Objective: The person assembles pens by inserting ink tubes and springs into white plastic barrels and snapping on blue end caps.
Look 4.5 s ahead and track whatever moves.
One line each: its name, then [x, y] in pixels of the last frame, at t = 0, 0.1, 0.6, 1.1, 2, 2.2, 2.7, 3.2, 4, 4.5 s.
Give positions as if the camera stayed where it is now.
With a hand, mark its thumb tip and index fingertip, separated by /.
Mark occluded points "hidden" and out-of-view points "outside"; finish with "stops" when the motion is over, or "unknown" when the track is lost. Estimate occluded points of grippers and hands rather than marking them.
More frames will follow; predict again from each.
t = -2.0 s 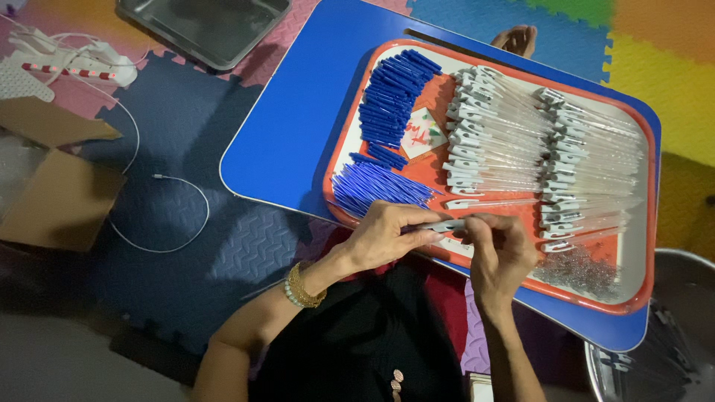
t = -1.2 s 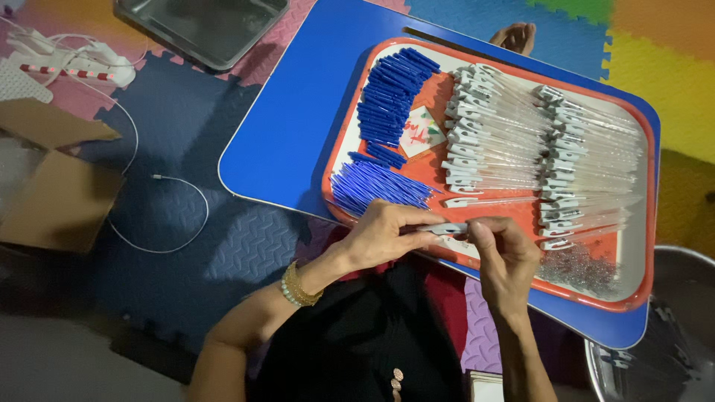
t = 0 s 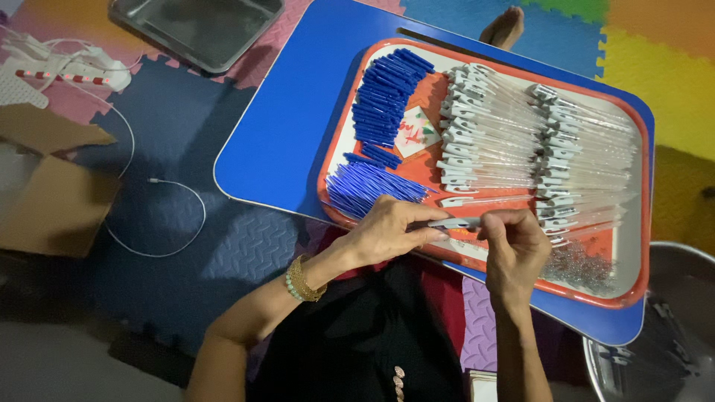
clear pen barrel with white clip: [447, 223] [449, 224] [461, 221] [460, 230] [459, 227] [462, 231] [461, 228] [463, 231] [473, 225] [461, 229]
blue pen end cap: hidden hidden hidden hidden [494, 228] [494, 228] [493, 228] [499, 227] [509, 224] [519, 233]
left hand: [443, 238]/[455, 218] [443, 240]/[455, 221] [451, 233]/[459, 216] [449, 243]/[465, 225] [448, 241]/[462, 221] [450, 244]/[466, 224] [451, 243]/[463, 224] [453, 245]/[469, 226] [464, 241]/[478, 225] [451, 244]/[472, 220]
right hand: [487, 212]/[487, 217] [487, 214]/[487, 215] [499, 217]/[489, 211] [499, 226]/[497, 226] [504, 225]/[499, 224] [498, 225]/[495, 230] [496, 229]/[495, 220] [501, 226]/[497, 227] [515, 231]/[510, 222] [570, 219]/[550, 237]

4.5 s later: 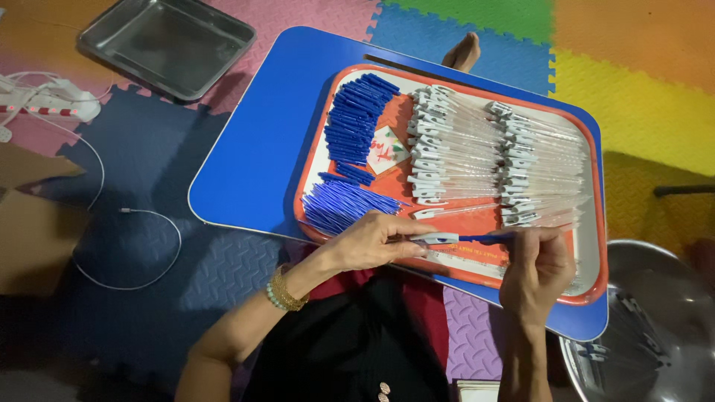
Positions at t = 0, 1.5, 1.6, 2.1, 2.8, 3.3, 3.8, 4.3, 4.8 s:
blue pen end cap: [484, 238] [474, 240] [474, 241] [468, 239] hidden hidden hidden [469, 236] [470, 241]
right hand: [527, 222]/[512, 239] [494, 238]/[496, 236] [493, 240]/[496, 236] [485, 239]/[496, 234] [468, 244]/[467, 228] [473, 245]/[472, 235] [474, 242]/[469, 244] [473, 241]/[474, 234] [475, 239]/[477, 236]

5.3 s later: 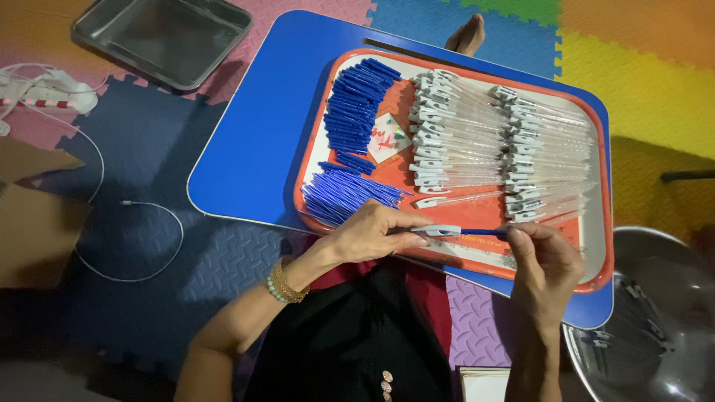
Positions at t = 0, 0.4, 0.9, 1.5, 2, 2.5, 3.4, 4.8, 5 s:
blue pen end cap: [485, 232] [479, 234] [480, 238] [481, 238] [472, 242] hidden hidden hidden hidden
right hand: [512, 230]/[510, 229] [500, 233]/[500, 230] [498, 235]/[500, 239] [500, 237]/[499, 239] [483, 239]/[483, 247] [469, 247]/[476, 226] [476, 231]/[474, 236] [478, 230]/[478, 233] [477, 227]/[474, 238]

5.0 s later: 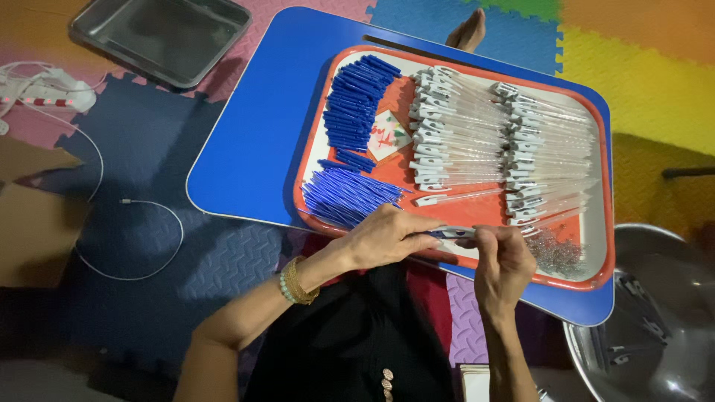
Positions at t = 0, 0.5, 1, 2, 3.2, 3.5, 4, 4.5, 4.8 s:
clear pen barrel with white clip: [446, 232] [438, 230] [442, 231] [430, 225] [430, 231] [435, 238] [437, 235] [438, 233] [446, 235]
blue pen end cap: hidden [467, 231] [473, 230] [486, 229] [478, 236] stops
left hand: [434, 247]/[448, 226] [424, 244]/[438, 224] [431, 243]/[446, 224] [417, 237]/[429, 218] [419, 241]/[433, 223] [430, 248]/[445, 232] [434, 247]/[451, 229] [435, 246]/[450, 230] [443, 244]/[460, 226]
right hand: [478, 225]/[476, 236] [473, 231]/[469, 226] [477, 226]/[472, 238] [528, 222]/[517, 233] [501, 234]/[492, 241] [462, 241]/[464, 246] [470, 234]/[464, 234] [489, 227]/[483, 233] [487, 227]/[478, 234]

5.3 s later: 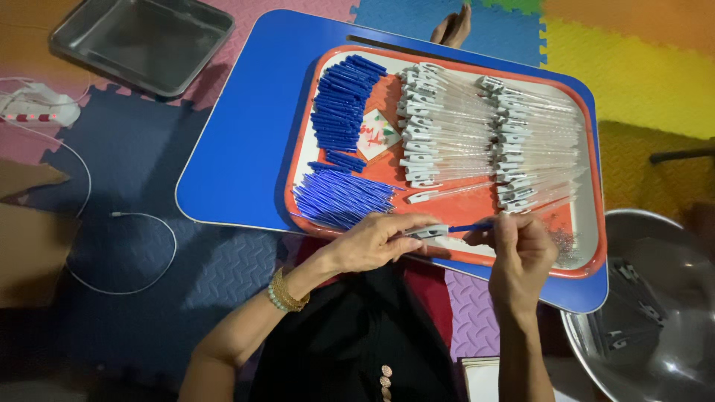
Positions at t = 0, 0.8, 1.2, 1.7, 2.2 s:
blue pen end cap: [471, 228] [460, 229] [460, 231] [456, 237] [453, 237]
left hand: [419, 241]/[440, 221] [414, 248]/[435, 223] [414, 252]/[438, 226] [419, 253]/[440, 231] [417, 252]/[435, 234]
right hand: [504, 213]/[492, 224] [493, 221]/[490, 217] [485, 221]/[489, 223] [473, 227]/[478, 229] [465, 228]/[477, 228]

